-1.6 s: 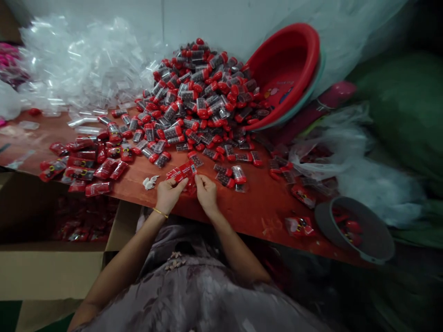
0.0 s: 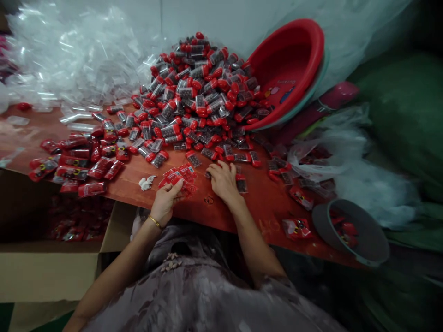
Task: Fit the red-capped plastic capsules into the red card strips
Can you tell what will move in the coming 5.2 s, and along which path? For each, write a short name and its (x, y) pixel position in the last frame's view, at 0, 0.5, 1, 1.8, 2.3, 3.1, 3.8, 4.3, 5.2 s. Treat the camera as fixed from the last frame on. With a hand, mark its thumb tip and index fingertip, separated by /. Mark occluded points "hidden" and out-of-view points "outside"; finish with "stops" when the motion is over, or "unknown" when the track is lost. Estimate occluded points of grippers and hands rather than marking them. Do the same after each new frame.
red printed card sleeve: (186, 186) (187, 188) (190, 191) (191, 190) (189, 187) (188, 190) (190, 189) (187, 189) (68, 169)
red-capped plastic capsule: (216, 183) (212, 185) (218, 204) (210, 202) (205, 199) (202, 202) (203, 197) (195, 195) hidden
red-capped plastic capsule: hidden hidden (226, 180) (226, 180) (226, 180) (226, 180) (226, 180) (226, 180) (219, 192)
left hand: (184, 180)/(183, 184) (182, 180)/(184, 186) (186, 183)/(187, 190) (201, 195)/(198, 192) (198, 192)/(199, 193) (201, 192)/(205, 194) (199, 191)/(202, 195) (193, 189)/(198, 193) (181, 181)/(176, 172)
right hand: (215, 176)/(206, 171) (208, 187)/(215, 185) (224, 205)/(221, 200) (211, 202)/(210, 198) (202, 201)/(203, 201) (198, 203)/(197, 203) (200, 199)/(199, 198) (198, 200)/(198, 200) (217, 195)/(215, 189)

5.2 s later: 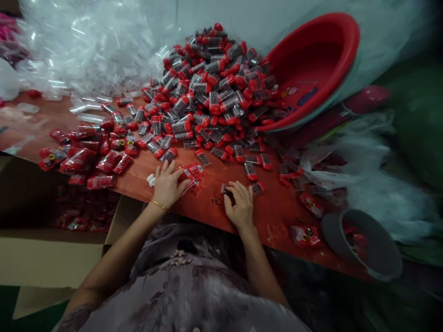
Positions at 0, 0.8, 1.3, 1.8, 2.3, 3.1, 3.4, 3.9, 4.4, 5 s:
red printed card sleeve: hidden hidden hidden (211, 184) (208, 190) (205, 190) (202, 189) (210, 195) (209, 187) (210, 184)
red-capped plastic capsule: (228, 194) (229, 193) (228, 189) (236, 192) (236, 192) (231, 193) (230, 192) (225, 209) (222, 202) (219, 200)
left hand: (190, 179)/(186, 170) (202, 177)/(197, 167) (206, 172)/(206, 167) (214, 183)/(211, 186) (210, 184)/(204, 185) (208, 183)/(203, 184) (206, 183)/(200, 185) (212, 188)/(208, 190) (216, 192)/(209, 190) (214, 194)/(212, 202)
right hand: (226, 196)/(225, 190) (226, 193)/(226, 189) (221, 186)/(218, 180) (215, 186)/(210, 192) (217, 188)/(209, 188) (224, 196)/(234, 189) (229, 197)/(229, 194) (227, 211)/(225, 214) (221, 206)/(217, 206) (215, 205)/(211, 202)

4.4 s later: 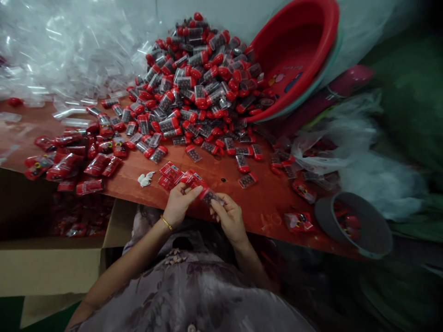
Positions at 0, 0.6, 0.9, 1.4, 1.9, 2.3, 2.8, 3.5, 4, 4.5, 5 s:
red printed card sleeve: (195, 183) (196, 179) (192, 181) (192, 185) (176, 182) (53, 166) stops
red-capped plastic capsule: (211, 196) (209, 195) (206, 198) (205, 194) (183, 186) hidden hidden hidden hidden hidden hidden
red-capped plastic capsule: (247, 180) (247, 180) (247, 180) (247, 180) (247, 180) (217, 182) (218, 185) (218, 185) stops
left hand: (204, 187)/(198, 185) (202, 189)/(202, 197) (204, 188)/(203, 191) (199, 188)/(199, 198) (181, 181)/(180, 181) (98, 153)/(113, 152) (174, 174)/(175, 172) (167, 173)/(161, 163) (175, 175)/(176, 170) unknown
right hand: (211, 200)/(208, 201) (206, 200)/(202, 197) (203, 201)/(198, 199) (199, 198)/(196, 197) (213, 185)/(211, 186) (213, 183)/(219, 170) (212, 183)/(217, 173) (212, 184)/(217, 174) (212, 183)/(218, 174) (192, 182)/(188, 186) (198, 184)/(195, 196)

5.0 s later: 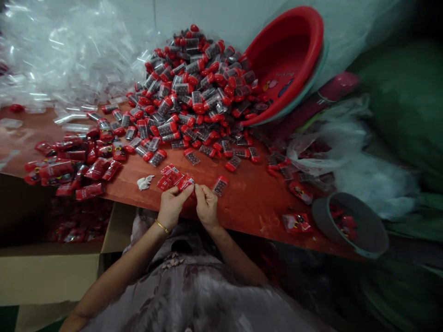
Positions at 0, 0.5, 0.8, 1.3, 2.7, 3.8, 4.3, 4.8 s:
red printed card sleeve: (186, 184) (190, 184) (189, 187) (195, 192) (181, 186) (181, 186) hidden hidden
red-capped plastic capsule: (220, 186) (221, 186) (216, 187) (211, 205) (197, 193) (190, 191) hidden hidden
red-capped plastic capsule: (233, 164) (233, 164) (233, 164) (233, 164) (233, 164) (233, 164) (223, 177) (212, 183)
left hand: (194, 187)/(193, 186) (188, 177)/(187, 183) (186, 179)/(186, 186) (191, 184)/(191, 188) (192, 183)/(194, 191) (190, 188)/(194, 194) (71, 196)/(93, 190) (174, 177)/(176, 174)
right hand: (196, 186)/(194, 199) (219, 187)/(226, 188) (217, 193)/(218, 191) (211, 203)/(210, 203) (197, 193)/(196, 195) (183, 200)/(192, 202) (221, 176)/(227, 167) (214, 185)/(219, 177)

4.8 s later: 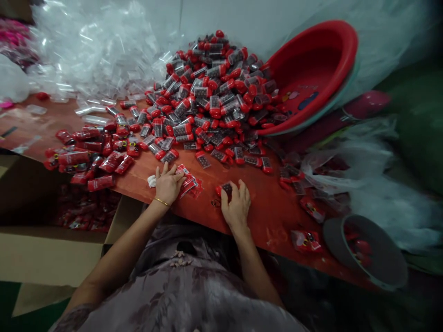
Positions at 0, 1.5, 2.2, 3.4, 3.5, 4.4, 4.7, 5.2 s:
red printed card sleeve: hidden (194, 186) (205, 198) (202, 184) (203, 184) (68, 182) hidden hidden
red-capped plastic capsule: (224, 189) (227, 191) (221, 210) (211, 196) (213, 197) (82, 178) hidden hidden
red-capped plastic capsule: hidden hidden hidden hidden hidden hidden (216, 163) (226, 200)
left hand: (185, 177)/(186, 175) (193, 177)/(194, 182) (202, 187)/(201, 193) (205, 190)/(203, 191) (208, 193)/(207, 195) (77, 178)/(95, 177) (88, 183)/(102, 181) (231, 212)/(236, 189)
right hand: (224, 191)/(230, 183) (224, 191)/(224, 178) (214, 215)/(214, 215) (209, 203)/(209, 202) (209, 202)/(210, 201) (222, 165)/(231, 153) (222, 169)/(221, 165) (236, 197)/(230, 195)

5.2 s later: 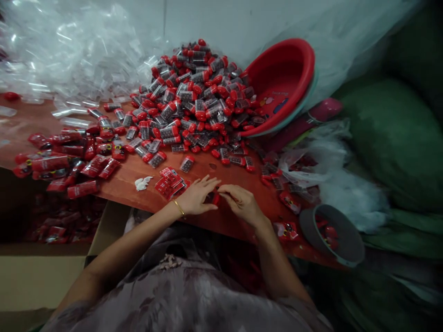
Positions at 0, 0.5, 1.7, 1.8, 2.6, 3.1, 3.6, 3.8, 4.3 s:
red-capped plastic capsule: (213, 198) (213, 203) (210, 201) (210, 201) (209, 202) (209, 203) (204, 200) stops
left hand: (219, 209)/(222, 188) (220, 213)/(215, 201) (217, 211)/(210, 205) (216, 211)/(212, 204) (213, 212)/(216, 202) (214, 209)/(213, 204) (211, 205)/(207, 204) stops
right hand: (222, 195)/(217, 193) (219, 199)/(215, 197) (210, 183)/(208, 192) (210, 184)/(207, 194) (204, 190)/(199, 195) (244, 200)/(250, 194) (271, 213)/(279, 211) (271, 215)/(277, 213) (277, 219)/(276, 214)

